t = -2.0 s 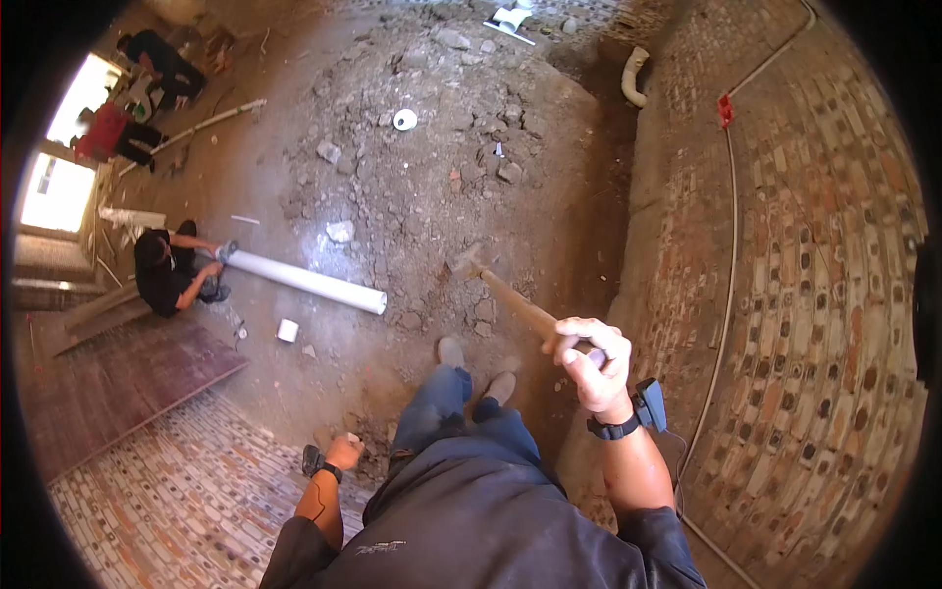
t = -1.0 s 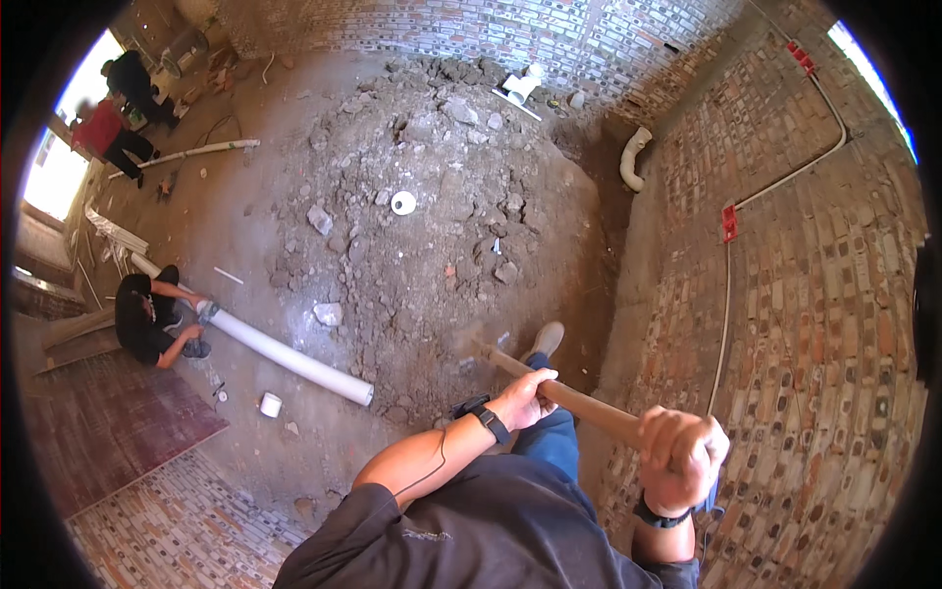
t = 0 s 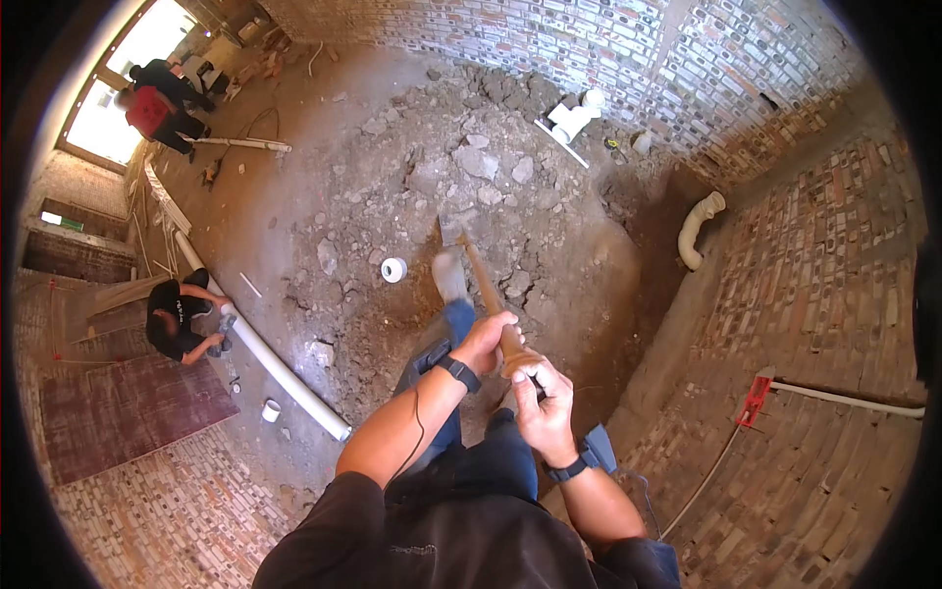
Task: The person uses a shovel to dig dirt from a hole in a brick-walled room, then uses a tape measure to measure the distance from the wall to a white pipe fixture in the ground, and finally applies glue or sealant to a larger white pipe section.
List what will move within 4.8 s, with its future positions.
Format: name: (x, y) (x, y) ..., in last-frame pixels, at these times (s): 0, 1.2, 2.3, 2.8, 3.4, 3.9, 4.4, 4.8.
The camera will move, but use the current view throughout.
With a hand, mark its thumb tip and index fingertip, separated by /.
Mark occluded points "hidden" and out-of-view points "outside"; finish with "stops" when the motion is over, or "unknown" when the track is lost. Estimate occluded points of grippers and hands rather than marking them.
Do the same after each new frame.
wooden-handled shovel: (487, 292) (522, 267) (509, 264) (509, 264) (508, 267) (499, 257) (494, 281) (492, 288)
left hand: (515, 313)/(515, 320) (502, 335)/(506, 327) (525, 398)/(549, 378) (713, 507)/(697, 504) (501, 428)/(529, 414) (467, 289)/(467, 287) (497, 274)/(486, 286) (504, 284)/(501, 286)
right hand: (515, 376)/(513, 378) (529, 314)/(533, 319) (655, 293)/(658, 289) (623, 448)/(644, 432) (566, 341)/(570, 317) (543, 333)/(552, 319) (552, 414)/(565, 415) (550, 417)/(557, 420)

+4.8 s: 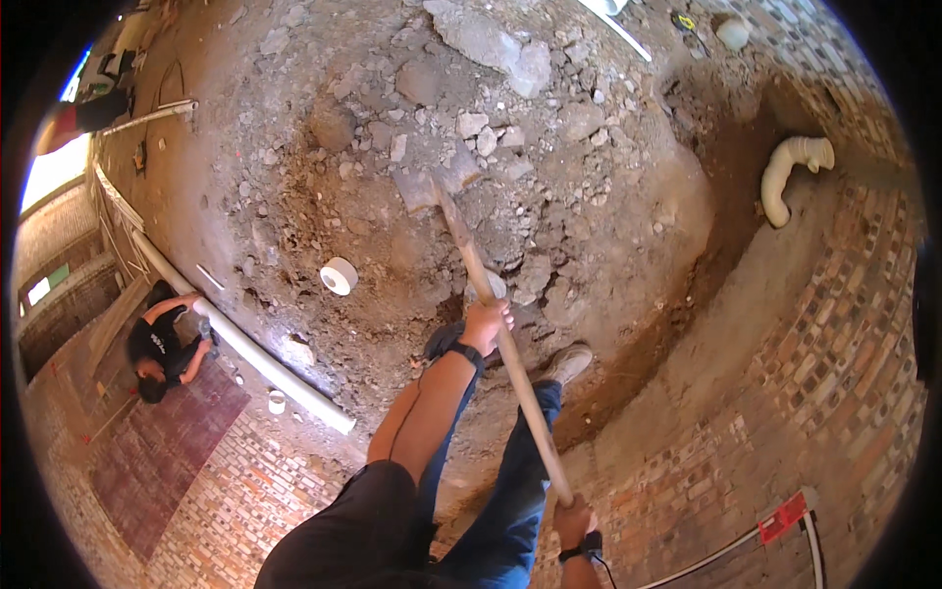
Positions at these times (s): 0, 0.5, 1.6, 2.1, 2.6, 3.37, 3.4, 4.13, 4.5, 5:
wooden-handled shovel: (489, 302) (479, 308) (528, 389) (676, 365) (755, 304) (711, 381) (711, 393) (631, 425) (598, 445) (533, 296)
left hand: (508, 298)/(503, 302) (487, 271)/(487, 279) (579, 401)/(578, 406) (701, 360)/(700, 359) (758, 332)/(754, 328) (705, 398)/(702, 406) (702, 401)/(699, 409) (672, 410)/(670, 409) (663, 444)/(665, 453) (618, 312)/(624, 329)
right hand: (561, 497)/(569, 499) (550, 478)/(558, 478) (518, 538)/(522, 536) (588, 543)/(589, 544) (718, 450)/(705, 456) (709, 584)/(698, 585) (715, 588)/outside outside outside outside/(702, 562)

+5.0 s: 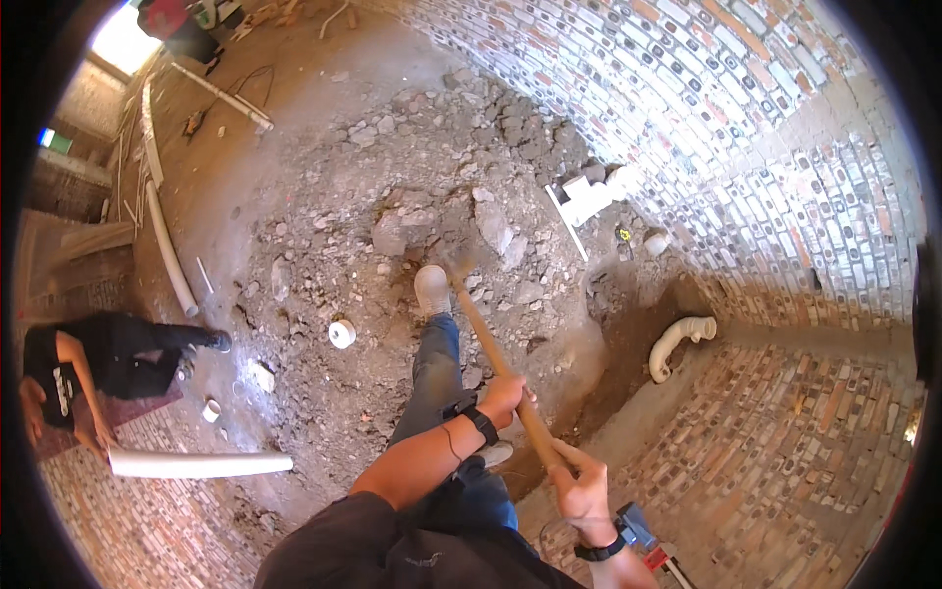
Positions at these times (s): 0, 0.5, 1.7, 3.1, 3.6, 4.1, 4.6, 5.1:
wooden-handled shovel: (493, 353) (470, 349) (463, 343) (573, 448) (613, 418) (586, 447) (546, 461) (501, 429)
left hand: (523, 373)/(524, 381) (485, 387)/(483, 393) (472, 341)/(471, 342) (573, 451)/(570, 452) (597, 436)/(596, 434) (576, 454)/(572, 456) (557, 475)/(552, 475) (505, 414)/(504, 417)
right hand: (554, 461)/(554, 440) (475, 423)/(476, 409) (514, 470)/(517, 470) (501, 560)/(499, 562) (570, 482)/(565, 488) (570, 575)/(557, 583) outside (562, 570)/(562, 557)

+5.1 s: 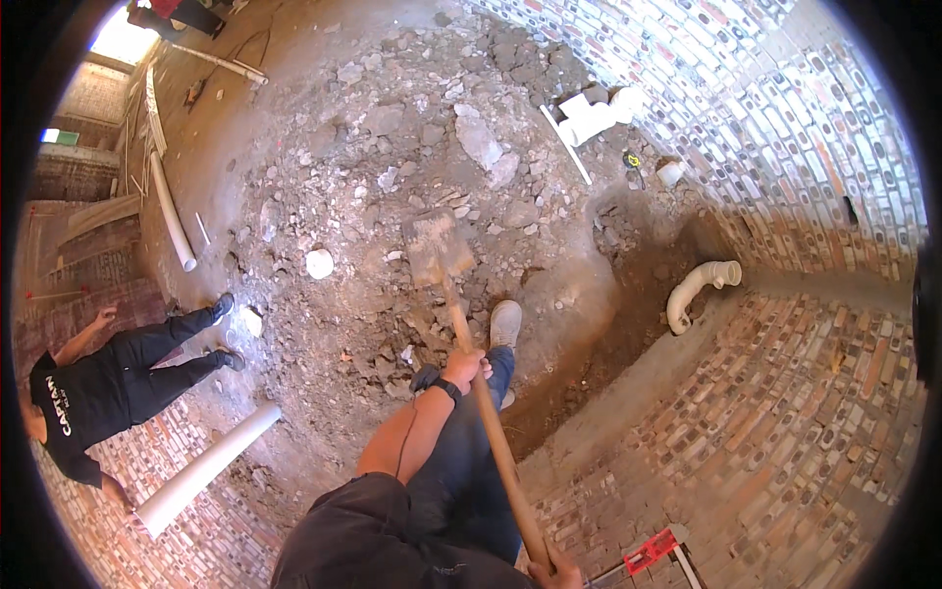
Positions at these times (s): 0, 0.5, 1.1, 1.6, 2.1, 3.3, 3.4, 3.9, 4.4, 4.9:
wooden-handled shovel: (471, 361) (492, 310) (499, 254) (496, 296) (483, 287) (585, 397) (589, 395) (528, 381) (507, 405) (465, 350)
left hand: (484, 348)/(482, 351) (506, 317)/(503, 320) (498, 252)/(496, 253) (502, 290)/(501, 293) (487, 275)/(485, 277) (584, 379)/(583, 377) (585, 383)/(583, 381) (528, 377)/(528, 378) (516, 405)/(512, 405) (481, 348)/(478, 350)
right hand: (532, 552)/(536, 534) (530, 530)/(533, 519) (547, 427)/(554, 421) (534, 464)/(546, 455) (518, 449)/(530, 439) (517, 491)/(506, 491) (505, 498)/(495, 500) (516, 554)/(501, 552) (567, 579)/(572, 566) (513, 521)/(522, 508)

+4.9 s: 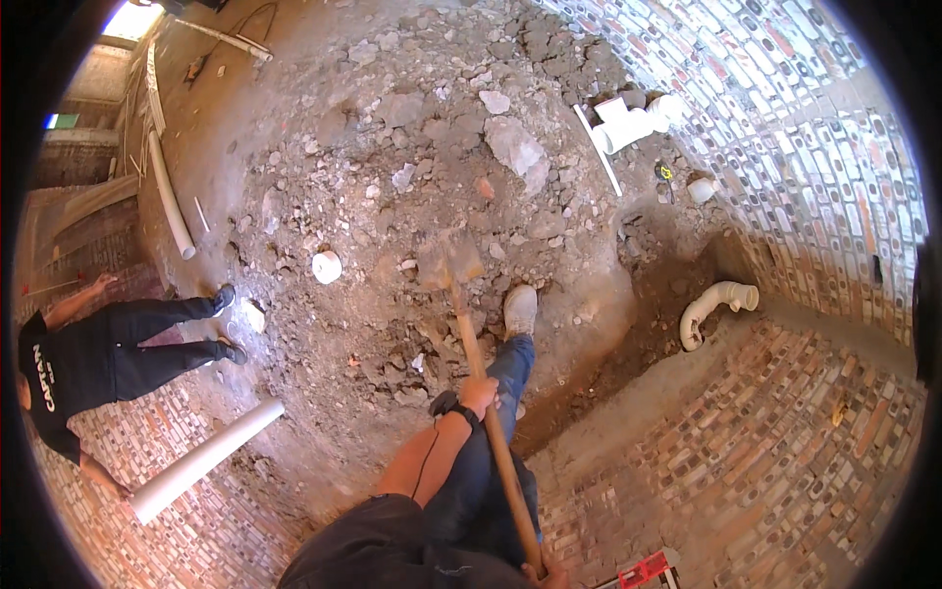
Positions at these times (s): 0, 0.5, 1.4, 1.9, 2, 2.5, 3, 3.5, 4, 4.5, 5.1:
wooden-handled shovel: (481, 383) (454, 325) (478, 314) (510, 393) (524, 398) (662, 386) (613, 410) (556, 493) outside outside outside
left hand: (496, 375)/(493, 377) (467, 306)/(465, 310) (475, 287)/(474, 293) (510, 363)/(512, 365) (527, 370)/(528, 372) (641, 383)/(640, 382) (589, 434)/(588, 434) (560, 399)/(558, 403) outside/(599, 584) outside (489, 506)/(490, 452)
right hand: (525, 558)/(533, 542) (491, 501)/(511, 479) (524, 460)/(534, 450) (504, 538)/(510, 533) (492, 542)/(498, 540) (590, 468)/(585, 470) (563, 558)/(567, 554) outside outside outside outside

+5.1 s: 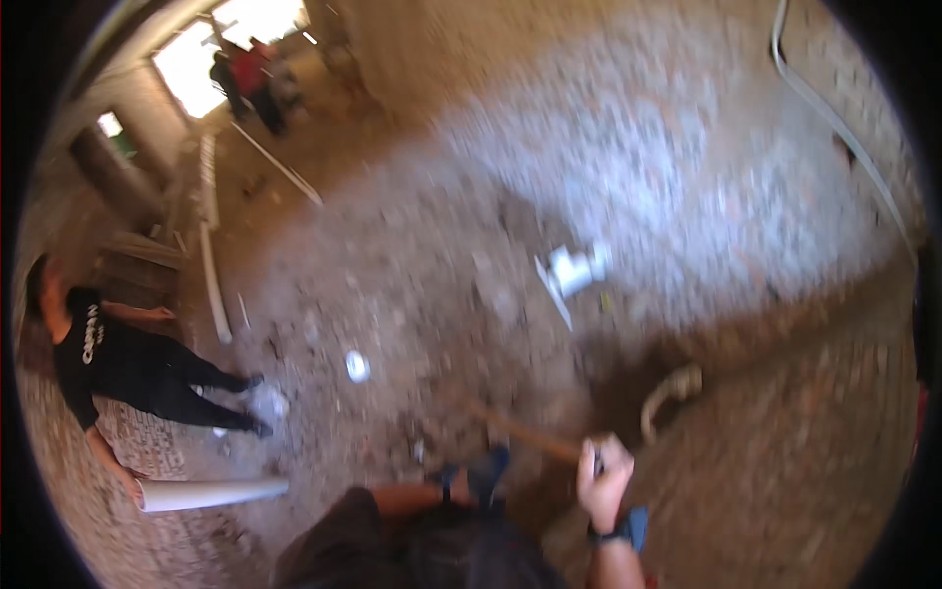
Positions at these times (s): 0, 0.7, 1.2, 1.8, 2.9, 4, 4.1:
wooden-handled shovel: (527, 434) (505, 452) (487, 440) (452, 413) (452, 367) (452, 393) (460, 395)
left hand: (480, 508)/(481, 472) (506, 442)/(501, 464) (498, 427)/(499, 432) (461, 385)/(463, 390) (480, 381)/(483, 387) (489, 437)/(494, 446) (493, 442)/(498, 450)
right hand: (588, 440)/(590, 449) (567, 494)/(566, 494) (553, 495)/(561, 495) (458, 421)/(470, 429) (486, 387)/(485, 387) (485, 440)/(484, 434) (494, 444)/(494, 438)

